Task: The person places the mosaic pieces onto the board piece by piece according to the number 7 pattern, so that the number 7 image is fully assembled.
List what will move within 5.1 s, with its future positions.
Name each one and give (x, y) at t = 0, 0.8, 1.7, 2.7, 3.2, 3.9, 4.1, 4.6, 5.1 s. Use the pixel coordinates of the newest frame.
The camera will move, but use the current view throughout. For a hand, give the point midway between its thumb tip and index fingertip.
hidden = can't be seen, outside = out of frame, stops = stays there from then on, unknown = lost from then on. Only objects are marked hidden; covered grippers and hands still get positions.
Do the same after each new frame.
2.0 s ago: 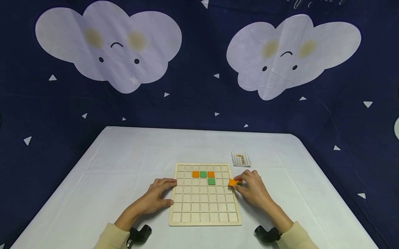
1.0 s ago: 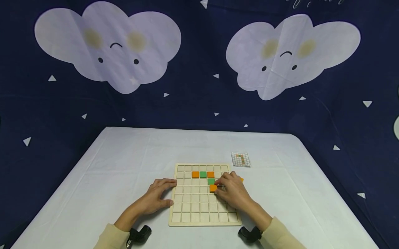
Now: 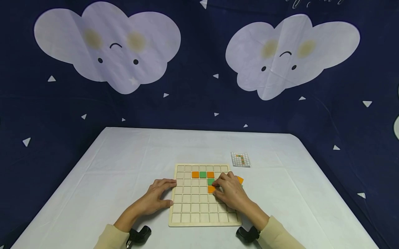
green square tile: hidden (238, 186) (238, 186) (238, 186) (238, 186) (239, 185) (237, 185) (230, 187) (224, 190)
right hand: (213, 189) (225, 184) (240, 187) (242, 188) (242, 188) (243, 187) (241, 187) (234, 189) (228, 192)

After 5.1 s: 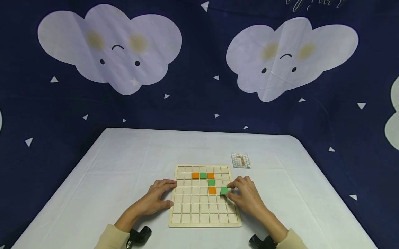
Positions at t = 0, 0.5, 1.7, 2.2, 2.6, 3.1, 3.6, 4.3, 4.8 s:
green square tile: (224, 191) (219, 194) (213, 199) stops
right hand: (228, 192) (221, 195) (215, 199) (215, 200) (218, 197) (228, 187) (235, 182) (240, 182) (241, 182)

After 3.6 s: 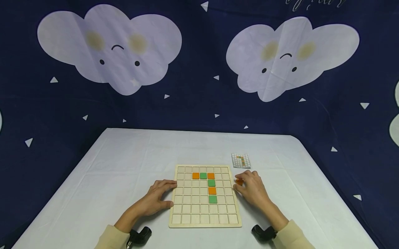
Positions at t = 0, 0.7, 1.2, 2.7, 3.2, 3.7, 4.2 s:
orange square tile: (239, 181) (239, 181) (239, 181) (232, 185) (225, 195) (218, 203) hidden
right hand: (235, 182) (240, 182) (241, 182) (234, 186) (227, 196) (220, 205) unknown

